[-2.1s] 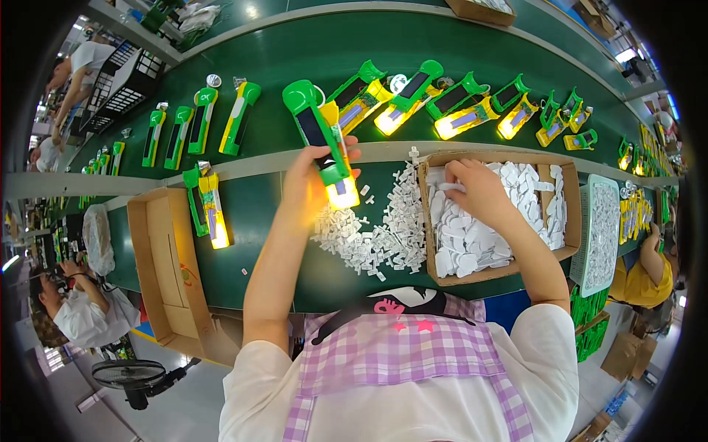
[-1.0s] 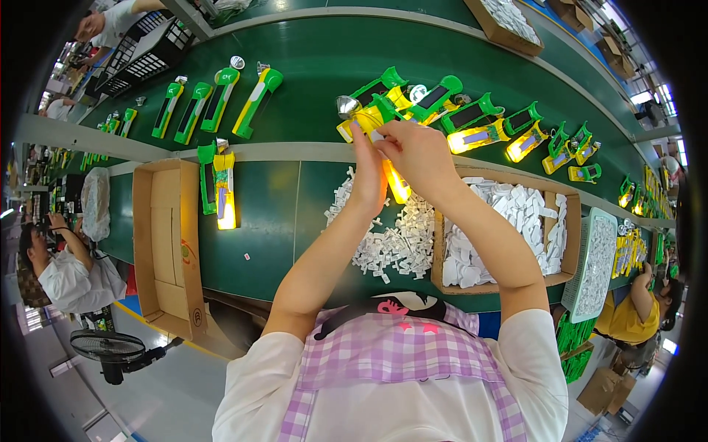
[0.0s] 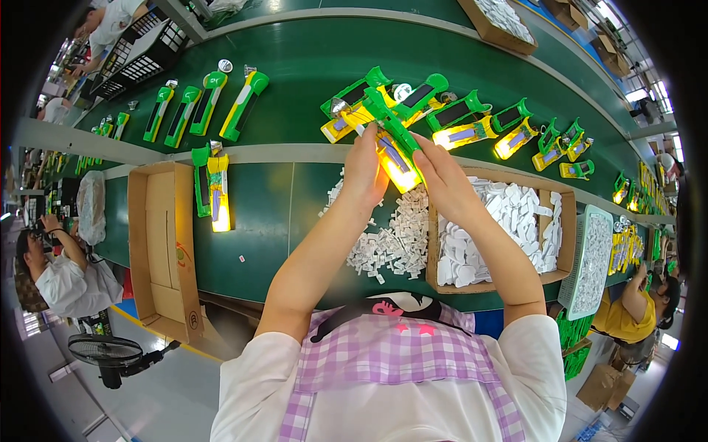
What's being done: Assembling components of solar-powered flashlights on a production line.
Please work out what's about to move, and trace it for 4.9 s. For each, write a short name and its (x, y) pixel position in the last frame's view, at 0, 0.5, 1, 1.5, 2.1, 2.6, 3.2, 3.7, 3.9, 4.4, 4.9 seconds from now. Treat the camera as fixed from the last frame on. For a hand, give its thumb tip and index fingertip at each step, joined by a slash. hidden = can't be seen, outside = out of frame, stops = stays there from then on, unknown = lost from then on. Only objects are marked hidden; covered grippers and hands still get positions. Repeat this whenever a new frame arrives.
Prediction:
green and yellow solar flashlight: (391, 141) (383, 151) (372, 141) (336, 140) (360, 144) (352, 141) (283, 75) (290, 77) stops
green and yellow solar flashlight: (351, 106) (351, 106) (351, 106) (351, 106) (351, 106) (351, 106) (351, 106) (351, 106) (351, 106) (324, 94) (420, 151)
green and yellow solar flashlight: (212, 188) (212, 188) (212, 188) (212, 188) (212, 188) (212, 188) (212, 188) (201, 189) (209, 216) stops
white oval plastic cover: (361, 129) (359, 137) (359, 138) (354, 140) (350, 142) (343, 140) hidden hidden hidden hidden hidden
left hand: (371, 123)/(383, 120) (367, 127)/(379, 127) (371, 129)/(373, 125) (346, 130)/(335, 128) (371, 152)/(360, 134) (361, 144)/(348, 131) (290, 97)/(279, 74) (219, 203)/(207, 180) (230, 190)/(218, 169) (303, 94)/(302, 85) (362, 153)/(389, 157)
right hand: (419, 155)/(414, 133) (396, 164)/(397, 137) (390, 183)/(389, 142) (372, 197)/(375, 193) (374, 139)/(371, 133) (366, 134)/(374, 128) (348, 110)/(351, 102) (352, 111)/(355, 105) (352, 114)/(354, 109) (339, 106)/(338, 108) (411, 150)/(403, 142)

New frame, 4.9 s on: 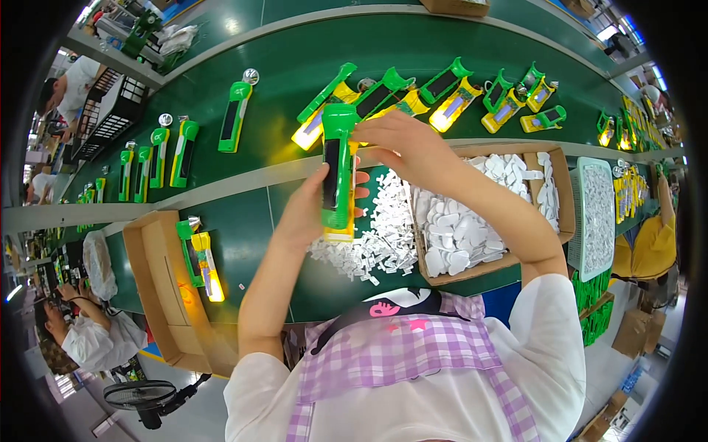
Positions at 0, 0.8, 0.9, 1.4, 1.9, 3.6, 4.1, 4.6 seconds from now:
green and yellow solar flashlight: (338, 171) (362, 160) (366, 159) (352, 164) (351, 161) (315, 173) (330, 168) (321, 162)
white oval plastic cover: hidden (435, 171) (421, 159) (357, 153) hidden hidden (321, 162) (319, 164)
left hand: (323, 165)/(355, 160) (362, 153)/(364, 146) (371, 152)/(368, 143) (318, 145)/(358, 126) (324, 139)/(349, 128) (318, 155)/(319, 159) (343, 164)/(334, 150) (335, 163)/(323, 155)
right hand: (369, 151)/(360, 145) (436, 175)/(443, 170) (429, 156)/(434, 144) (367, 159)/(364, 142) (375, 147)/(376, 125) (367, 205)/(366, 201) (344, 157)/(343, 150) (340, 156)/(340, 148)

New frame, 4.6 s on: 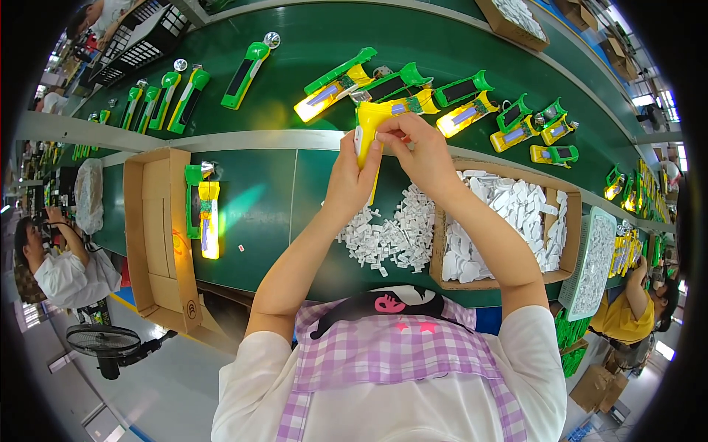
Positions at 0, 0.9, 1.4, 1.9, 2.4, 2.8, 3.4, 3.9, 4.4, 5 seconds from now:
green and yellow solar flashlight: (367, 138) (260, 76) (255, 86) stops
green and yellow solar flashlight: (333, 86) (323, 87) (319, 91) (383, 146) (381, 144) (403, 137) (405, 125) (409, 140) (416, 139) (417, 138)
white oval plastic cover: hidden hidden hidden hidden hidden (456, 150) (395, 128) (387, 121) stops
left hand: (376, 144)/(362, 133) (272, 76)/(260, 61) (302, 70)/(310, 72) (377, 145)/(392, 148) (363, 121)/(384, 123) (394, 122)/(399, 116) (369, 115)/(406, 101) (395, 115)/(404, 109) (396, 117)/(401, 109) (392, 118)/(399, 107)
right hand: (384, 139)/(386, 130) (358, 85)/(356, 83) (354, 83)/(348, 79) (453, 184)/(469, 186) (438, 174)/(446, 176) (459, 156)/(458, 148) (403, 145)/(404, 124) (439, 144)/(436, 121) (440, 140)/(429, 128) (444, 144)/(436, 124)

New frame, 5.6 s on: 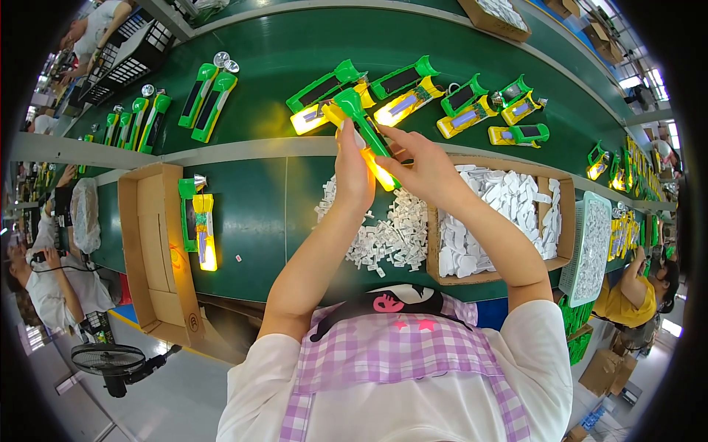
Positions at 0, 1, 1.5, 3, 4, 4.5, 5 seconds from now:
green and yellow solar flashlight: (364, 139) (317, 140) (333, 137) (217, 101) stops
green and yellow solar flashlight: (323, 97) (323, 97) (323, 97) (301, 99) (369, 156) (384, 161) (380, 153)
white oval plastic cover: (358, 139) (339, 138) (329, 138) hidden hidden hidden hidden
white oval plastic cover: hidden hidden hidden hidden hidden (441, 172) (407, 148)
small white plastic switch: hidden (352, 173) (347, 131) hidden hidden hidden hidden
left hand: (345, 123)/(359, 114) (334, 136)/(324, 129) (352, 142)/(343, 128) (278, 88)/(273, 71) (359, 141)/(374, 140) (384, 148)/(389, 141) (390, 146)/(385, 133)
right hand: (381, 163)/(381, 131) (365, 192)/(363, 185) (355, 133)/(355, 126) (336, 107)/(335, 107) (454, 207)/(459, 200) (453, 184)/(454, 176) (416, 140)/(413, 127)

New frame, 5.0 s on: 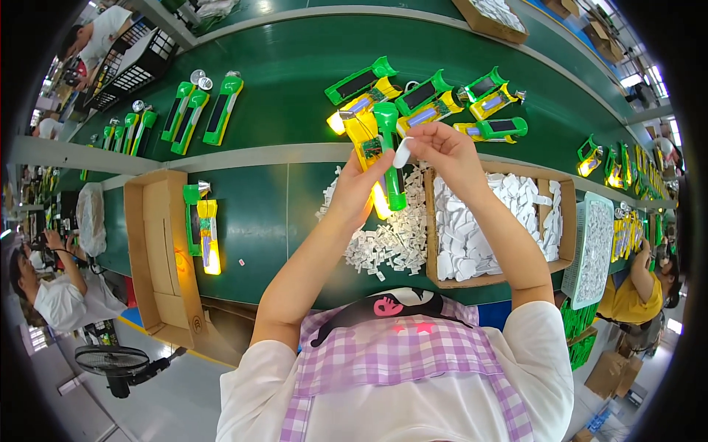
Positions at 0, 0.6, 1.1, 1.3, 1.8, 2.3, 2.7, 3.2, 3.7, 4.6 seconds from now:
green and yellow solar flashlight: (378, 158) (377, 165) (379, 153) (378, 152) (368, 155) (352, 146) (329, 158) (344, 162) (339, 159) (263, 92)
green and yellow solar flashlight: (361, 92) (361, 92) (361, 92) (361, 92) (361, 92) (361, 92) (361, 92) (361, 92) (361, 92) (316, 93)
white oval plastic cover: (403, 152) (376, 156) (355, 143) (354, 143) (363, 154) (352, 130) (343, 142) (331, 156) (328, 153) (258, 99)
left hand: (386, 151)/(382, 137) (334, 135)/(386, 124) (362, 137)/(373, 129) (363, 137)/(367, 129) (356, 137)/(363, 130) (346, 131)/(352, 130) (335, 146)/(337, 142) (355, 161)/(346, 143) (347, 153)/(340, 143) (273, 104)/(252, 95)
right hand: (412, 144)/(409, 131) (371, 146)/(374, 124) (398, 157)/(399, 135) (397, 153)/(394, 130) (385, 172)/(380, 137) (363, 194)/(358, 148) (386, 204)/(385, 204) (363, 148)/(359, 140) (356, 143)/(355, 137) (338, 96)/(344, 86)

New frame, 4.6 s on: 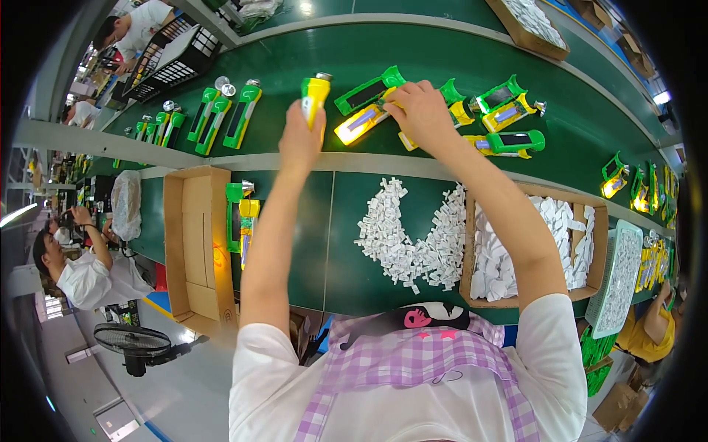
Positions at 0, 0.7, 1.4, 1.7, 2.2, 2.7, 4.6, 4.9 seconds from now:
green and yellow solar flashlight: (313, 99) (275, 119) stops
green and yellow solar flashlight: (368, 106) (355, 103) (407, 207) (425, 188) (453, 185) (437, 179) (426, 168) (423, 169)
white oval plastic cover: hidden hidden hidden hidden (497, 191) (446, 174) (391, 152) (389, 151)
left hand: (322, 112)/(301, 102) (347, 98)/(344, 89) (432, 190)/(442, 185) (428, 170)/(435, 170) (441, 171)/(438, 162) (438, 176)/(433, 158) (400, 147)/(406, 140) (399, 149)/(405, 142)
right hand: (387, 109)/(393, 99) (395, 106)/(396, 105) (497, 235)/(496, 210) (496, 232)/(500, 220) (505, 178)/(496, 178) (441, 179)/(439, 169) (447, 175)/(442, 158) (440, 174)/(433, 160)

